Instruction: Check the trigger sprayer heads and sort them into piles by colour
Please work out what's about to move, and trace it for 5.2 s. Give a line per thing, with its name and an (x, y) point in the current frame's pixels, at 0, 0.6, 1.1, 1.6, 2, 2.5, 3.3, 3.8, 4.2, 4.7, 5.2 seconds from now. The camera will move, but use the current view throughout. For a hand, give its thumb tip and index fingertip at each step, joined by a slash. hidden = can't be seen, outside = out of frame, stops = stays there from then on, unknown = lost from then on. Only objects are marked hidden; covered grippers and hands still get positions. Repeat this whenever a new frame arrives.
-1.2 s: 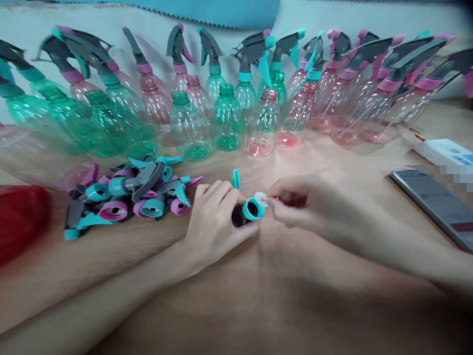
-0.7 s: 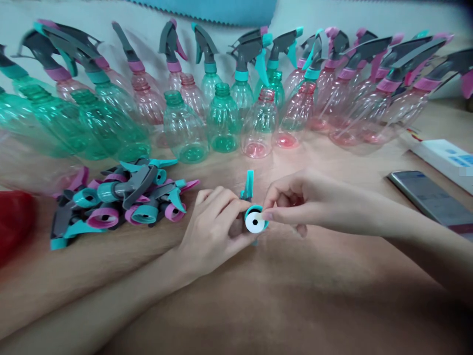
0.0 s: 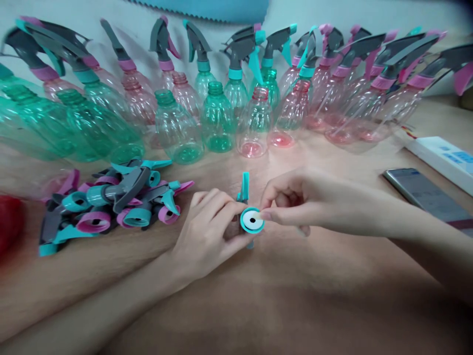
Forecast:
grey and teal trigger sprayer head: (250, 215) (250, 217) (249, 218) (248, 218) (248, 217) (248, 217) (248, 219) (250, 223) (251, 226) (245, 225) (256, 242)
white ring gasket: (253, 220) (252, 222) (252, 224) (251, 223) (252, 222) (251, 220) (252, 226) (252, 230) (254, 233) (249, 230) (265, 242)
left hand: (258, 228)/(248, 217) (258, 230)/(248, 216) (258, 231)/(249, 217) (257, 231)/(250, 217) (258, 231)/(248, 218) (259, 230)/(248, 217) (258, 235)/(252, 219) (259, 236)/(254, 221) (259, 238)/(251, 225) (250, 228)/(244, 228) (264, 252)/(251, 240)
right hand: (268, 224)/(274, 229) (259, 221)/(264, 228) (273, 223)/(274, 235) (277, 228)/(268, 238) (276, 223)/(281, 234) (272, 229)/(275, 244) unknown

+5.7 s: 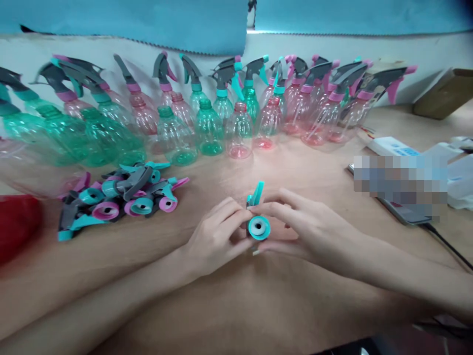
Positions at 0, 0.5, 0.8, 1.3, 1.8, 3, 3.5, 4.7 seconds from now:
grey and teal trigger sprayer head: (256, 222) (292, 186) (308, 164) (301, 162) stops
grey and teal trigger sprayer head: (141, 204) (141, 204) (141, 204) (141, 204) (146, 211) (227, 212) (225, 214) (228, 216)
white ring gasket: (259, 228) (290, 187) (308, 164) (306, 169) stops
left hand: (258, 233)/(255, 224) (247, 224)/(257, 205) (185, 212)/(189, 201) (141, 220)/(139, 205) (145, 222)/(141, 206) (236, 222)/(229, 204) (233, 218)/(232, 202) (232, 215)/(233, 210)
right hand: (261, 245)/(253, 216) (297, 196)/(291, 184) (312, 168)/(304, 165) (200, 216)/(194, 218) (151, 222)/(142, 205) (247, 204)/(243, 204) (241, 217)/(243, 219) (238, 219)/(241, 202)

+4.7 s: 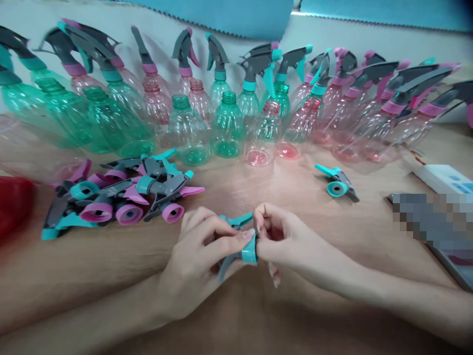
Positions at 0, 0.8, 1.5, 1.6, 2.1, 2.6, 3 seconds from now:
grey and teal trigger sprayer head: (242, 248) (230, 233) (237, 240) (234, 238) (237, 239) (242, 249) (248, 261)
white ring gasket: hidden (237, 232) (241, 239) (238, 238) (241, 239) (248, 250) (251, 267)
left hand: (248, 248)/(251, 242) (239, 240)/(231, 228) (243, 245)/(240, 233) (245, 246)/(240, 234) (246, 248)/(241, 236) (250, 256)/(252, 242) (250, 263)/(250, 260)
right hand: (255, 255)/(262, 232) (257, 257)/(239, 256) unknown

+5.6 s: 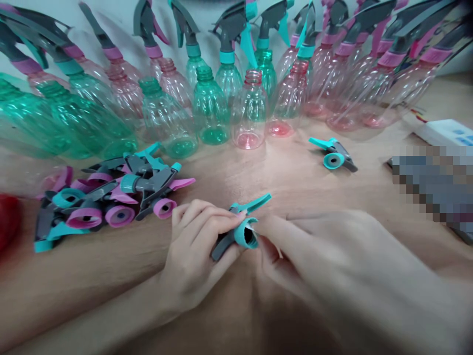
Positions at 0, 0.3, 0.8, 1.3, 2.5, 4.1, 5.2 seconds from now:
grey and teal trigger sprayer head: (241, 232) (235, 230) (236, 231) (233, 226) (237, 235) stops
white ring gasket: hidden (245, 221) (243, 229) (236, 226) (242, 236) (243, 237) (241, 228)
left hand: (241, 234)/(244, 223) (243, 232)/(240, 218) (244, 234)/(241, 218) (241, 230)/(237, 214) (246, 239)/(249, 229) (248, 241)/(257, 220) (249, 243)/(256, 219)

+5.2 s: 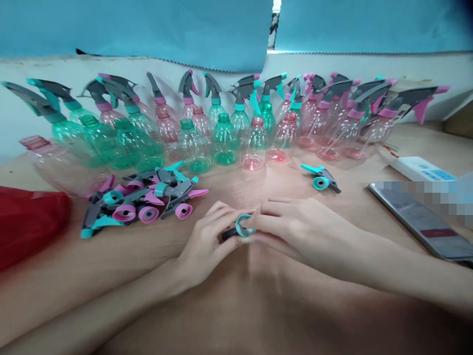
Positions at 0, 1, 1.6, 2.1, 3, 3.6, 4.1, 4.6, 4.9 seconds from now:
grey and teal trigger sprayer head: (242, 227) (320, 195) (321, 214) (344, 199) stops
grey and pink trigger sprayer head: (183, 206) (183, 206) (183, 206) (185, 220) (173, 237) (247, 242) (238, 227) (239, 231) (242, 235)
white ring gasket: (245, 226) hidden hidden (337, 201) stops
left hand: (250, 238)/(256, 219) (226, 230)/(227, 221) (159, 229)/(170, 217) (181, 228)/(186, 219) (173, 251)/(172, 231) (252, 245)/(255, 237) (240, 229)/(246, 221) (244, 232)/(245, 222) (246, 238)/(248, 228)
right hand: (257, 239)/(249, 235) (314, 196)/(326, 195) (289, 211)/(294, 214) (205, 224)/(199, 224) (177, 238)/(177, 243) (263, 245)/(262, 249) (251, 229)/(253, 233) (243, 237)/(257, 225) (251, 240)/(262, 230)

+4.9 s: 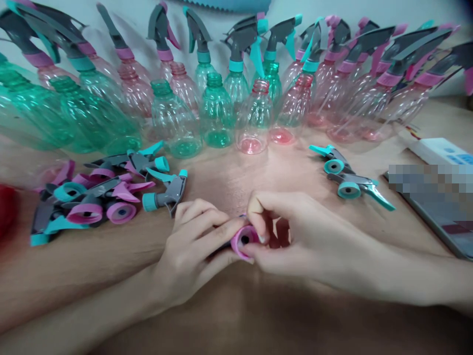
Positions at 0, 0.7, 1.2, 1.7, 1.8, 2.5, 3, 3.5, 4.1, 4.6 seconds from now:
grey and pink trigger sprayer head: (240, 242) (243, 241) (242, 233) (243, 228) (241, 226) (235, 218) (234, 223) (235, 226) (234, 223) (231, 221)
white ring gasket: (246, 241) hidden hidden hidden hidden hidden (259, 220) (240, 225) (236, 225) (232, 223)
left hand: (246, 249)/(248, 234) (244, 246)/(240, 242) (246, 244)/(242, 240) (239, 241)/(244, 226) (239, 236)/(242, 221) (239, 228)/(239, 215) (239, 228)/(239, 212) (246, 232)/(241, 216) (239, 228)/(240, 212) (236, 227)/(239, 209)
right hand: (254, 254)/(269, 243) (262, 261)/(268, 254) (263, 252)/(264, 247) (254, 242)/(265, 236) (253, 237)/(263, 237) (256, 225)/(254, 230) (268, 214)/(264, 224) (250, 222)/(256, 222) (252, 218)/(246, 230) (250, 224)/(239, 224)

